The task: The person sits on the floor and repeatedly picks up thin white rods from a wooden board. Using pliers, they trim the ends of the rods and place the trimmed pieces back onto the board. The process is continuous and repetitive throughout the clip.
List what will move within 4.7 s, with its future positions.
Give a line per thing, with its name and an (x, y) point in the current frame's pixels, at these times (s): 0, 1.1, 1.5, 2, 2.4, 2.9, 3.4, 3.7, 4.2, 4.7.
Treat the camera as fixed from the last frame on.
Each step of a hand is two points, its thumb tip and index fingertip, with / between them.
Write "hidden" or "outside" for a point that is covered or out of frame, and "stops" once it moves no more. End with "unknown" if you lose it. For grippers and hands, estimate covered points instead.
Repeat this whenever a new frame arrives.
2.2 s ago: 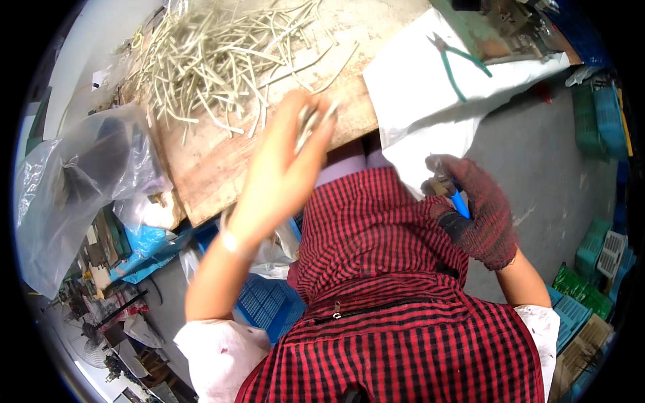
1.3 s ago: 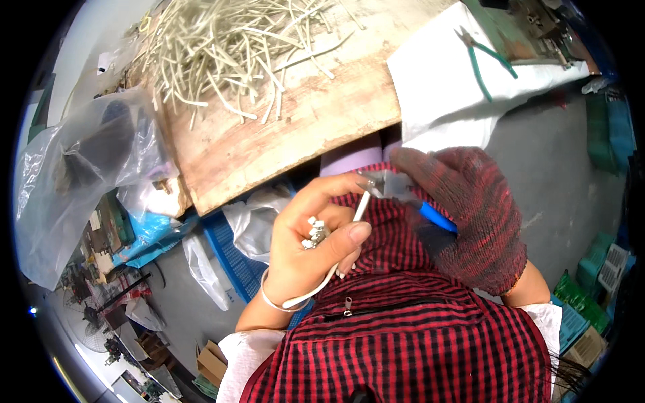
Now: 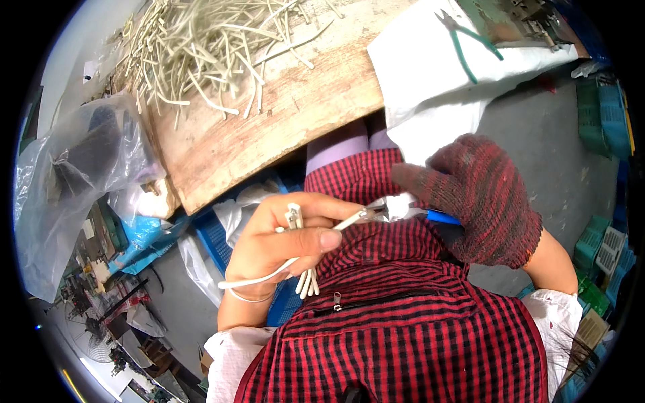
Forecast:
blue-handled pliers: (418, 212) (426, 207) (454, 204) (424, 192) (396, 183) (398, 197) (419, 208) (419, 220) (415, 206) (441, 193)
bundle of thin white rods: (300, 247) (304, 240) (318, 225) (235, 69) (291, 228) (293, 231) (310, 238) (327, 245) (307, 239) (290, 28)
thin white rod: (292, 260) (305, 268) hidden hidden hidden hidden hidden hidden hidden hidden
thin white rod: (299, 44) (299, 44) (299, 44) (283, 72) (309, 243) (294, 259) (293, 272) (301, 277) (299, 267) hidden
left hand: (332, 243)/(354, 209) (350, 247)/(365, 211) (351, 200)/(362, 187) (268, 62)/(274, 53) (323, 194)/(332, 163) (332, 209)/(342, 182) (353, 258)/(366, 232) (359, 266)/(372, 239) (359, 242)/(366, 217) (315, 21)/(325, 17)
right hand: (423, 209)/(396, 176) (435, 195)/(399, 172) (436, 223)/(418, 186) (416, 225)/(406, 171) (387, 209)/(371, 150) (430, 198)/(385, 153) (441, 189)/(406, 178) (444, 200)/(412, 193) (440, 198)/(409, 183) (428, 210)/(425, 165)

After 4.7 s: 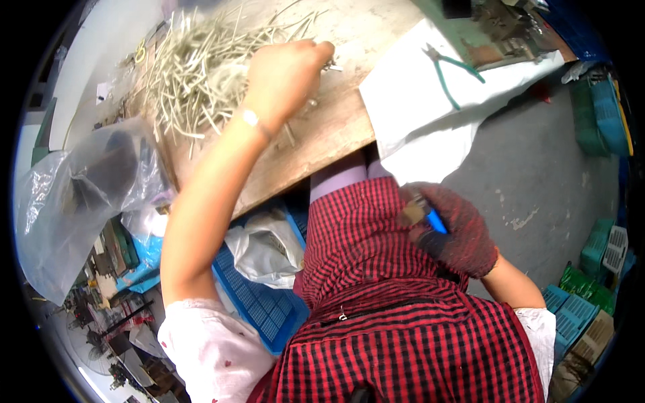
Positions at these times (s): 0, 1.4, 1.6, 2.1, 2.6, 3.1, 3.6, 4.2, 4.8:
blue-handled pliers: (428, 214) (416, 224) (421, 228) (424, 230) (401, 200) (413, 189) (413, 187) (423, 199) (424, 202)
bundle of thin white rods: (292, 71) (322, 252) (325, 252) (327, 260) (283, 53) (277, 182) (292, 238) (306, 234) (299, 240)
thin white rod: hidden (305, 282) (308, 282) (329, 274) hidden hidden hidden hidden hidden
thin white rod: hidden hidden hidden hidden hidden (294, 211) (291, 260) (299, 269) (293, 269)
left hand: (314, 64)/(322, 59) (348, 274)/(369, 247) (348, 273)/(371, 248) (359, 250)/(377, 236) (296, 48)/(295, 49) (307, 139)/(314, 113) (333, 212)/(352, 192) (351, 252)/(369, 226) (349, 251)/(367, 221)
right hand: (417, 230)/(413, 190) (434, 207)/(405, 201) (439, 214)/(408, 206) (431, 230)/(409, 204) (387, 219)/(387, 184) (407, 213)/(392, 155) (436, 199)/(396, 151) (447, 182)/(431, 167) (434, 196)/(412, 175)

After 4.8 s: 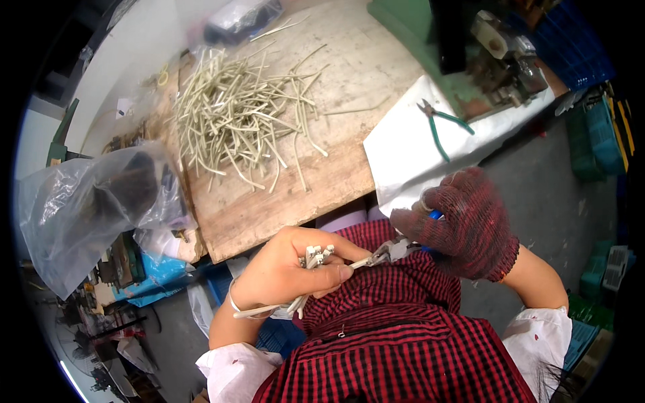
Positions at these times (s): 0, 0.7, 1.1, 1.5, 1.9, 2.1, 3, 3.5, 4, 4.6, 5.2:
blue-handled pliers: (411, 243) (419, 237) (405, 241) (393, 238) (410, 245) (411, 245) (413, 254) (423, 226) (399, 237) (407, 256) (410, 268)
bundle of thin white rods: (310, 270) (338, 119) (304, 235) (312, 268) (316, 277) (319, 274) (324, 284) (345, 198) (314, 273) (312, 283) (315, 282)
thin white rod: (353, 110) (368, 107) (321, 246) (317, 279) (311, 292) (313, 294) (331, 285) hidden hidden hidden hidden
thin white rod: hidden hidden hidden hidden hidden hidden hidden hidden (320, 288) (306, 298) (303, 301)
left hand: (350, 280)/(365, 257) (328, 108)/(335, 104) (326, 209)/(326, 190) (339, 248)/(345, 226) (350, 286)/(364, 265) (353, 288)/(364, 266) (353, 272)/(363, 262) (348, 195)/(347, 181) (342, 256)/(352, 227) (339, 290)/(359, 267) (339, 299)/(361, 276)
right hand: (421, 238)/(402, 222) (414, 252)/(409, 222) (400, 262)/(388, 215) (409, 245)/(389, 210) (422, 235)/(401, 223) (422, 236)/(399, 221) (418, 250)/(400, 231) (415, 250)/(404, 220) (410, 250)/(392, 204) (421, 255)/(392, 231) (425, 261)/(397, 243)

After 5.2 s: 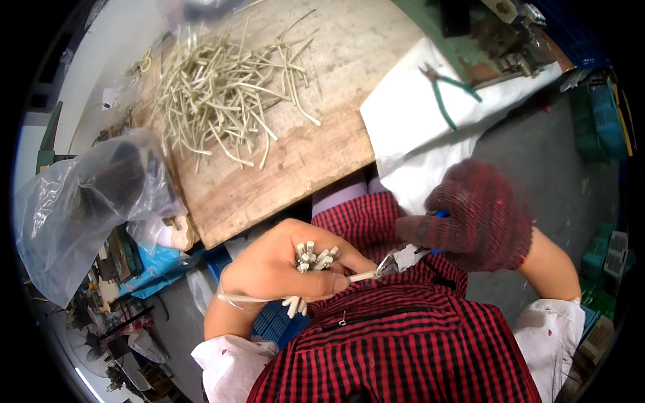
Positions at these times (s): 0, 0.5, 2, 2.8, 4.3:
blue-handled pliers: (418, 250) (425, 244) (397, 221) (410, 232) (408, 233)
bundle of thin white rods: (310, 270) (325, 277) (307, 256) (309, 263) (317, 259)
thin white rod: (297, 292) (327, 287) hidden hidden hidden
thin white rod: hidden hidden (307, 277) (298, 286) (303, 289)
left hand: (338, 289)/(363, 261) (357, 267)/(377, 249) (335, 240)/(344, 213) (345, 280)/(361, 254) (352, 275)/(366, 251)
right hand: (434, 242)/(404, 223) (423, 237)/(408, 217) (408, 230)/(385, 181) (424, 224)/(403, 212) (424, 221)/(405, 210)

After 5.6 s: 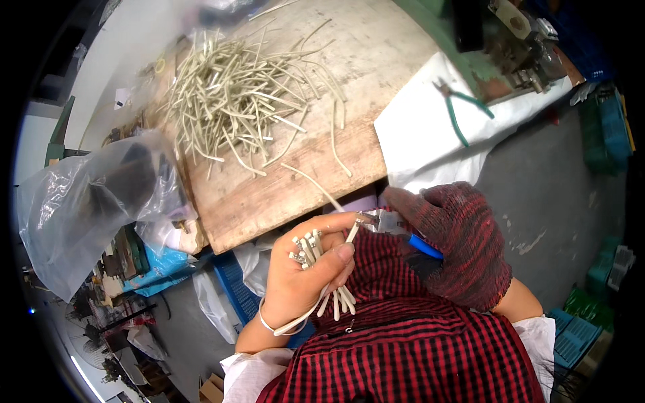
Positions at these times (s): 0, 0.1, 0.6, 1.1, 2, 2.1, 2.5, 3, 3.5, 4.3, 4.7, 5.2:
blue-handled pliers: (408, 232) (406, 235) (419, 247) (425, 257) (456, 221) (441, 236) (409, 249) (418, 257) (421, 266) (431, 227) (409, 218) (403, 238)
bundle of thin white rods: (319, 268) (317, 266) (325, 272) (327, 275) (357, 233) (337, 251) (324, 279) (326, 283) (332, 281) (265, 146) (287, 134) (314, 262)
thin white rod: (326, 288) (323, 290) (311, 299) (318, 295) hidden hidden hidden hidden hidden hidden hidden hidden
thin white rod: (316, 184) (324, 204) (377, 236) (377, 236) (362, 232) (352, 268) (324, 300) (313, 308) (313, 308) hidden hidden hidden
left hand: (347, 248)/(354, 215) (346, 249)/(353, 219) (359, 288)/(373, 264) (362, 290)/(378, 265) (370, 231)/(368, 227) (367, 243)/(373, 225) (355, 258)/(363, 235) (365, 297)/(376, 276) (367, 300)/(378, 282) (288, 131)/(294, 115) (306, 116)/(304, 103) (338, 241)/(347, 219)
right hand: (413, 240)/(394, 194) (416, 243)/(394, 199) (432, 236)/(410, 224) (423, 251)/(408, 236) (446, 242)/(435, 207) (428, 261)/(420, 219) (418, 249)/(398, 216) (434, 243)/(412, 237) (440, 258)/(418, 244) (418, 251)/(411, 222) (403, 235)/(388, 209) (398, 259)/(383, 204)

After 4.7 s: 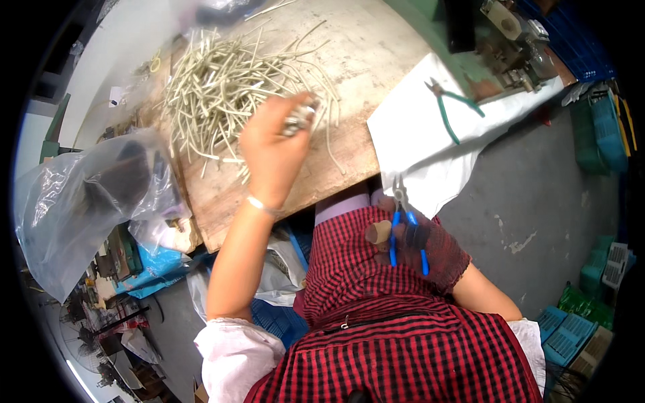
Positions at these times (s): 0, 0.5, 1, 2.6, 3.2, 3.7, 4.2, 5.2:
blue-handled pliers: (403, 215) (398, 233) (407, 248) (428, 235) (432, 223) (430, 220) (399, 232) (410, 259)
bundle of thin white rods: (284, 131) (310, 256) (314, 268) (268, 286) hidden hidden hidden hidden
thin white rod: hidden (315, 274) (301, 294) hidden hidden hidden hidden hidden
thin white rod: hidden (307, 144) (307, 144) (307, 144) (307, 144) (304, 160) (326, 286) (315, 304)
left hand: (303, 114)/(301, 101) (334, 235)/(343, 214) (349, 278)/(357, 257) (282, 272)/(284, 257) (290, 220)/(290, 207) (307, 148)/(300, 143) (347, 255)/(352, 223) (354, 300)/(374, 274)
right hand: (397, 231)/(381, 207) (393, 254)/(378, 199) (429, 249)/(397, 224) (419, 236)/(405, 216) (416, 237)/(416, 200) (425, 235)/(409, 215) (410, 243)/(387, 199) (430, 243)/(415, 239)

